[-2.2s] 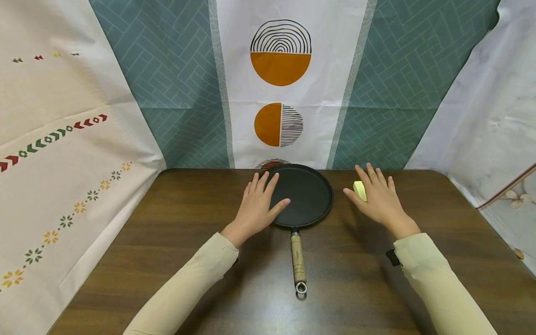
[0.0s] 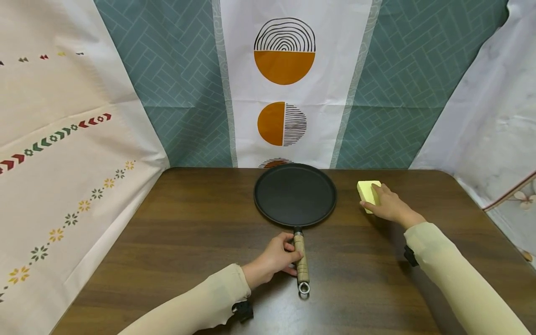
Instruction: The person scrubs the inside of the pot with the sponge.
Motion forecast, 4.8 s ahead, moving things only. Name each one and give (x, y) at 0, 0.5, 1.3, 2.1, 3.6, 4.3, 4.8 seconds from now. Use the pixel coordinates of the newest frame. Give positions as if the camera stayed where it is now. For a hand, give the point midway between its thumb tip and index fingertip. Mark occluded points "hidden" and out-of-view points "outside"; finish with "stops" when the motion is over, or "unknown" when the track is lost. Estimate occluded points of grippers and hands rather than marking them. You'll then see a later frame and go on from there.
yellow sponge: (371, 196) (372, 196) (367, 193) (342, 186) (298, 199) (298, 203) (294, 207)
right hand: (366, 194) (364, 194) (363, 191) (338, 184) (294, 200) (294, 208) (290, 211)

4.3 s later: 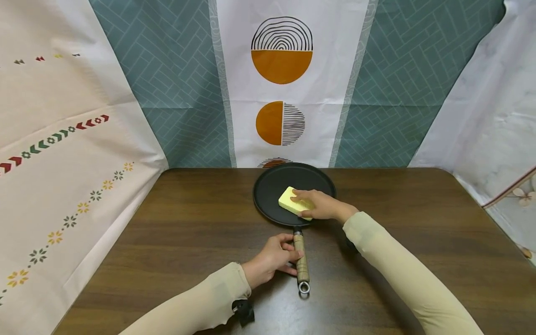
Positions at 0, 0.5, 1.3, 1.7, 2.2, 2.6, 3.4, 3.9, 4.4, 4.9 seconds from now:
yellow sponge: (296, 203) (293, 206) (281, 208) (277, 206) (273, 203) (272, 200) (270, 195) (270, 190) (271, 186) (277, 181)
right hand: (293, 207) (289, 210) (276, 212) (272, 210) (268, 206) (265, 203) (264, 197) (264, 191) (265, 185) (271, 179)

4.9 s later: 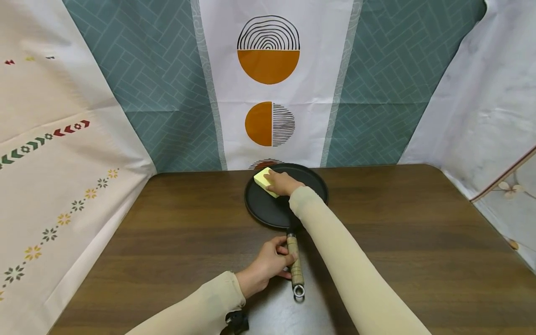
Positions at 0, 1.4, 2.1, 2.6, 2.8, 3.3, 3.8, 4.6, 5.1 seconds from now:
yellow sponge: (268, 182) (289, 177) (294, 178) (299, 179) (300, 180) (301, 181) (302, 184) (303, 191) (302, 194)
right hand: (262, 181) (283, 175) (290, 176) (294, 177) (295, 178) (297, 179) (297, 183) (298, 191) (297, 196)

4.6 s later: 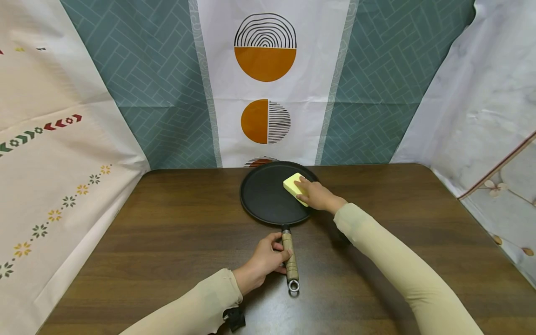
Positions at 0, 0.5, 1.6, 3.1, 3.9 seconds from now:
yellow sponge: (298, 189) (297, 192) (291, 199) (324, 178) (353, 187)
right hand: (293, 189) (292, 193) (286, 202) (320, 176) (348, 183)

